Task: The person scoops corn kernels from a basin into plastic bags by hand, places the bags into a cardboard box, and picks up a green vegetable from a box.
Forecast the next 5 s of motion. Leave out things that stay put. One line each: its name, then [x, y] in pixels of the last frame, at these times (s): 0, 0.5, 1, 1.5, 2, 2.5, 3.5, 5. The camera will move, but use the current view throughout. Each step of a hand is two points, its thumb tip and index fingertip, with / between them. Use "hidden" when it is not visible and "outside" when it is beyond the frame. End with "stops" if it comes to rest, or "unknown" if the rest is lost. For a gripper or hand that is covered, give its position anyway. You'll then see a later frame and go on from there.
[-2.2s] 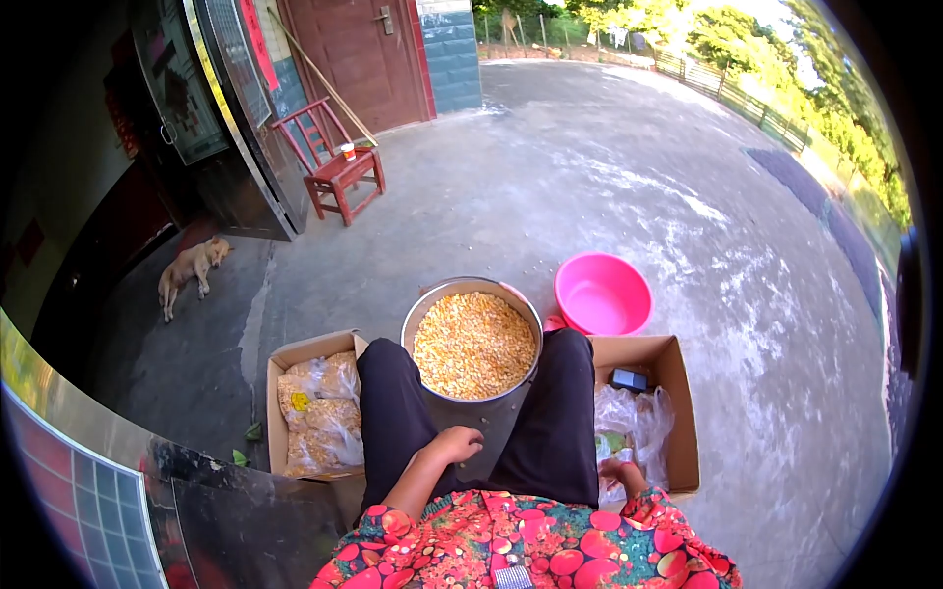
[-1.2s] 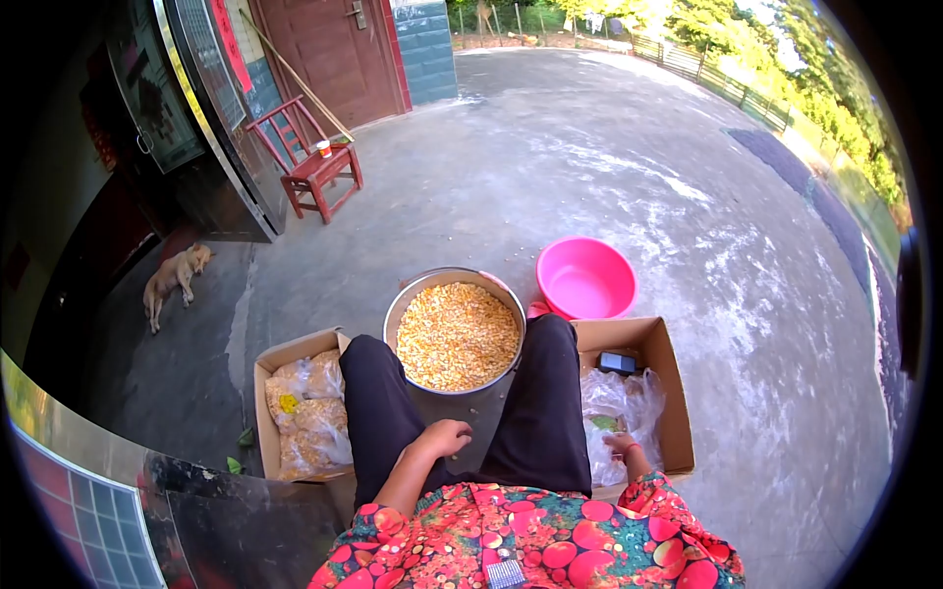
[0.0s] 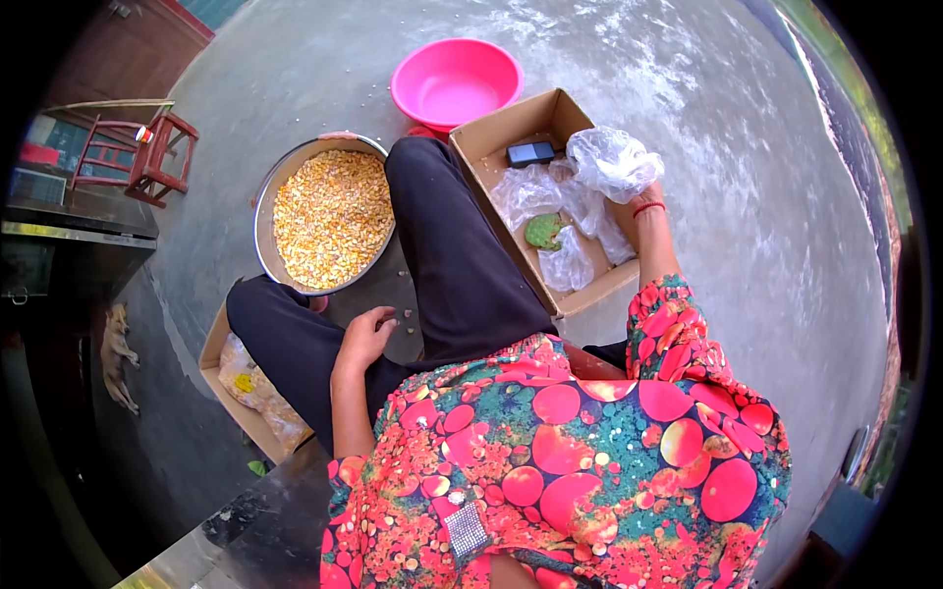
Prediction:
clear plastic bag: [613, 162] [521, 99] [359, 273] [372, 240] [337, 180] [348, 236] [345, 247] [310, 237]
left hand: [392, 324]/[390, 311] [393, 287]/[362, 251] [301, 312]/[315, 277] [277, 291]/[281, 281] [238, 252]/[233, 246] [324, 296]/[320, 281] [347, 303]/[345, 296] [286, 261]/[307, 248]
right hand: [639, 151]/[630, 144] [547, 85]/[535, 75] [388, 191]/[373, 147] [458, 156]/[475, 167] [397, 118]/[362, 76] [332, 312]/[306, 270] [351, 261]/[346, 239] [313, 259]/[282, 245]

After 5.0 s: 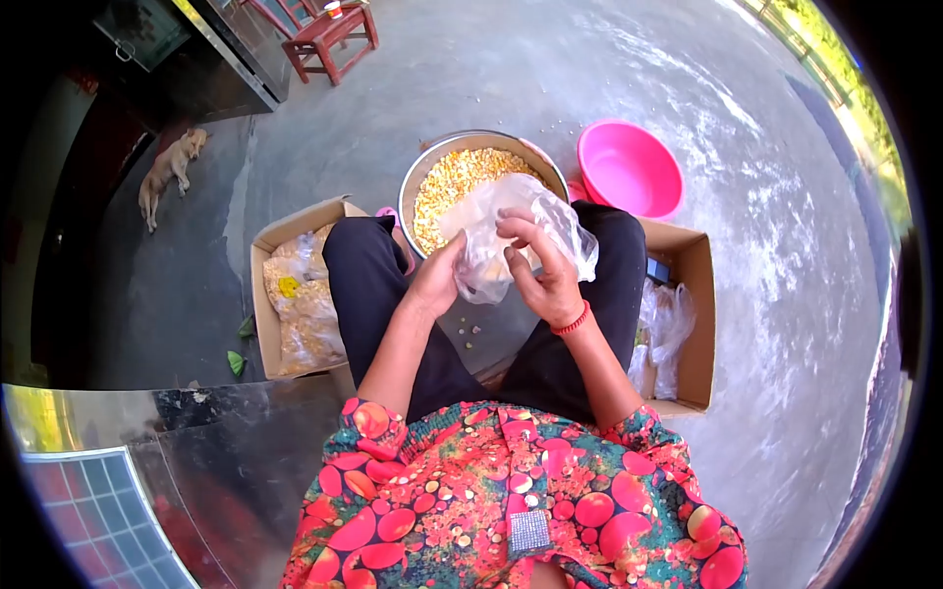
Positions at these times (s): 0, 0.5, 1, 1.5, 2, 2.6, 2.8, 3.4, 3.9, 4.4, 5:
clear plastic bag: [516, 233] [490, 216] [479, 213] [484, 222] [479, 225] [477, 231] [475, 227] [487, 223] stops
left hand: [463, 229]/[486, 232] [445, 187]/[455, 195] [448, 183]/[460, 179] [447, 190]/[453, 180] [440, 186]/[454, 175] [441, 221]/[447, 203] [443, 213]/[447, 199] [458, 217]/[466, 216] [455, 215]/[461, 214] [449, 214]/[454, 213] [462, 225]/[469, 219]
right hand: [514, 255]/[505, 226] [504, 250]/[489, 224] [489, 223]/[481, 219] [493, 247]/[484, 249] [490, 247]/[483, 245] [498, 227]/[482, 207] [477, 199]/[468, 188] [492, 169]/[490, 158] [487, 160]/[483, 167] [467, 206]/[465, 215] [477, 181]/[466, 166]

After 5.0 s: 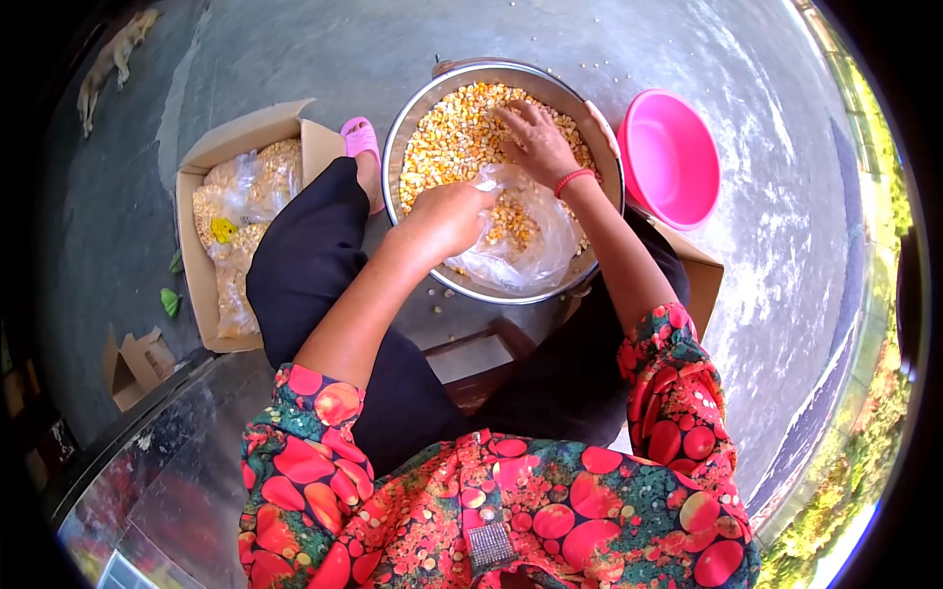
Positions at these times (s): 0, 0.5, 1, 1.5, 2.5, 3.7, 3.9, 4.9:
clear plastic bag: [514, 230] [515, 233] [516, 235] [517, 227] [518, 236] [530, 242] [529, 241] [523, 233]
left hand: [479, 221]/[489, 208] [480, 219]/[487, 208] [472, 205]/[479, 191] [483, 219]/[487, 204] [469, 206]/[485, 188] [485, 231]/[516, 221] [485, 230]/[513, 217] [482, 215]/[510, 186]
right hand: [508, 139]/[498, 113] [537, 131]/[529, 142] [501, 222]/[489, 224] [550, 139]/[544, 119] [516, 169]/[511, 183] [528, 156]/[533, 141] [517, 159]/[515, 153] [543, 138]/[533, 141]

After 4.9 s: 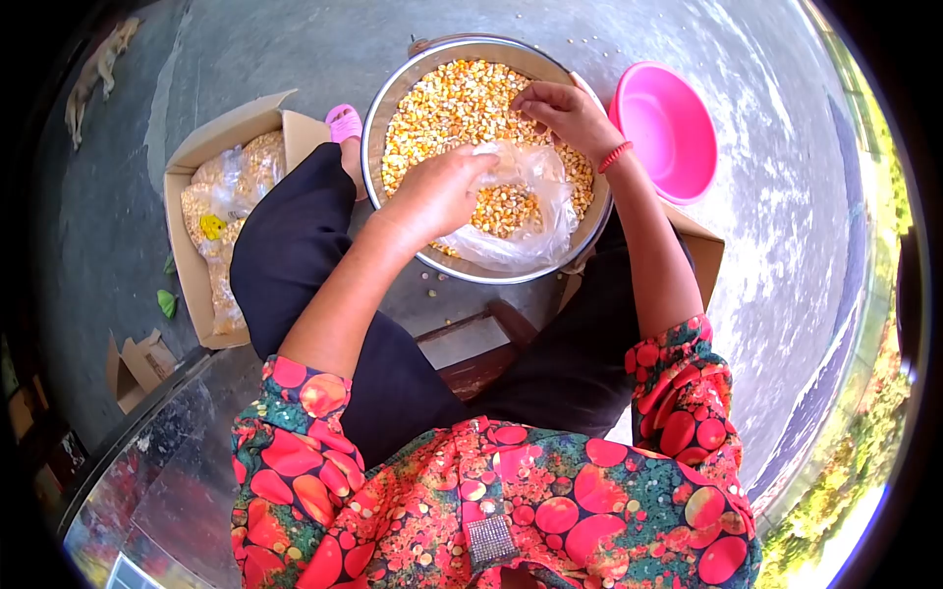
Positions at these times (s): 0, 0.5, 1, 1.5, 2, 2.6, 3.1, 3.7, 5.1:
clear plastic bag: [508, 209] [509, 219] [509, 218] [506, 211] [503, 209] [509, 192] [522, 123] [514, 146] [507, 141]
left hand: [464, 193]/[492, 161] [471, 206]/[497, 190] [466, 205]/[491, 188] [460, 185]/[481, 167] [457, 188]/[473, 163] [467, 182]/[467, 123] [441, 121]/[428, 25] [500, 118]/[486, 54] [502, 96]/[495, 94]
right hand: [525, 110]/[515, 113] [481, 132]/[477, 110] [503, 110]/[493, 120] [511, 122]/[509, 129] [526, 99]/[517, 108] [554, 213]/[550, 160] [595, 171]/[604, 90] [522, 105]/[515, 92] [537, 90]/[540, 97]

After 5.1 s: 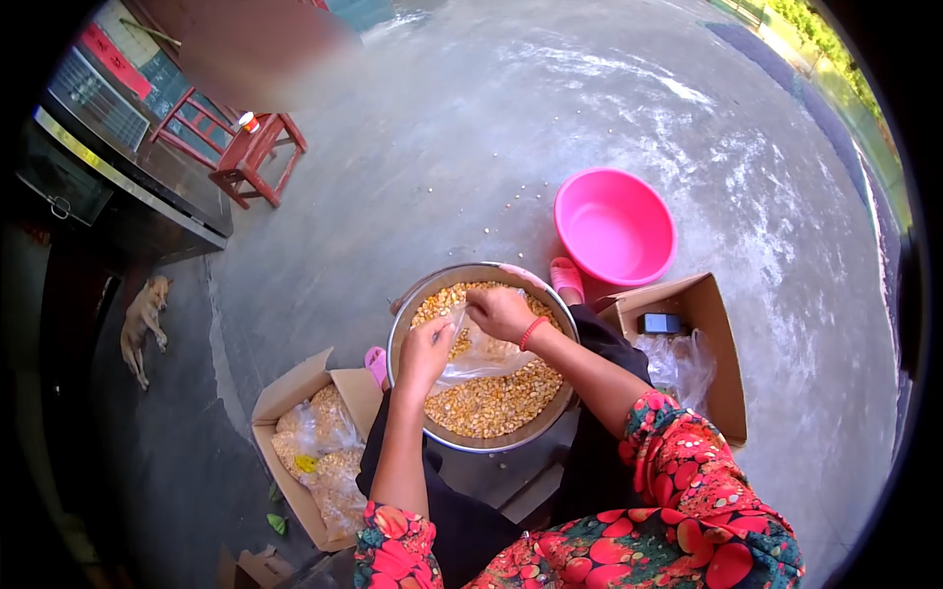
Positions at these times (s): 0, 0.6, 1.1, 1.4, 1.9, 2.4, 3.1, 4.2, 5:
flat green vegetable pad: hidden hidden [408, 572] [433, 559] [420, 558] [401, 557] outside outside outside
left hand: [451, 328]/[449, 325] [430, 322]/[428, 310] [402, 541]/[410, 540] [438, 571]/[417, 553] [457, 564]/[447, 561] [385, 569]/[389, 555] [376, 578]/[378, 562] outside/[361, 585] [385, 586]/[383, 575]
right hand: [472, 308]/[478, 308] [483, 321]/[479, 316] [486, 325]/[473, 314] [475, 332]/[453, 321] [459, 339]/[445, 322] [364, 539]/[365, 536] [390, 579]/[399, 572] [373, 582]/[383, 578] [376, 585]/[382, 567]

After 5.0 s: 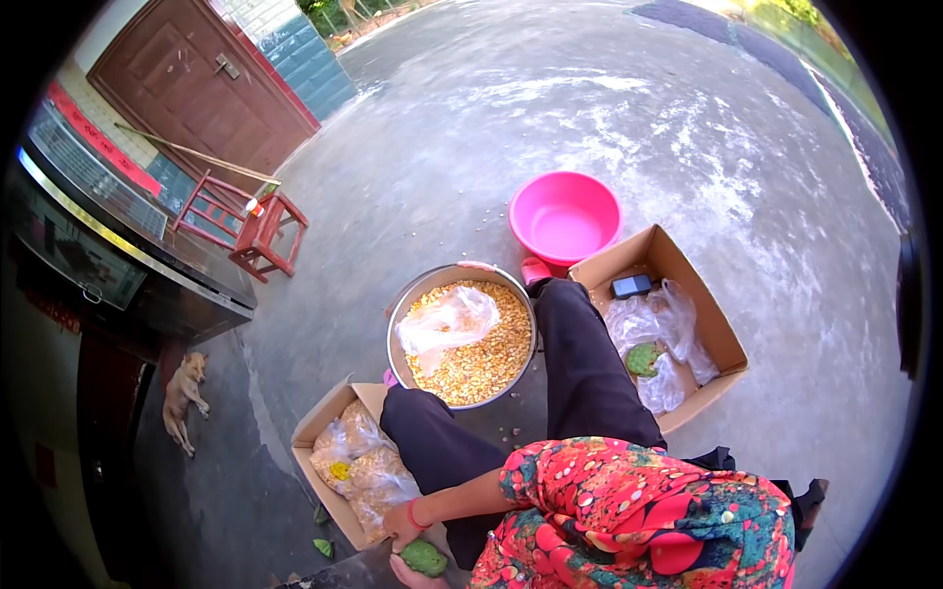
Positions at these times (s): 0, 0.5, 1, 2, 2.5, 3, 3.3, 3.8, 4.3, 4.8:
left hand: [400, 543]/[400, 537] [405, 545]/[406, 540] [407, 548]/[408, 543] [395, 558]/[399, 556] [396, 556]/[402, 555] [403, 556]/[409, 553] [406, 554]/[411, 551] [409, 548]/[415, 546] stops
right hand: [394, 549]/[402, 534] [387, 554]/[395, 549] [375, 537]/[386, 536] [409, 556]/[415, 548] [394, 559]/[408, 534] [415, 555]/[424, 548] [415, 555]/[422, 550] [395, 558]/[404, 556] [426, 562]/[431, 549] [412, 556]/[422, 545]

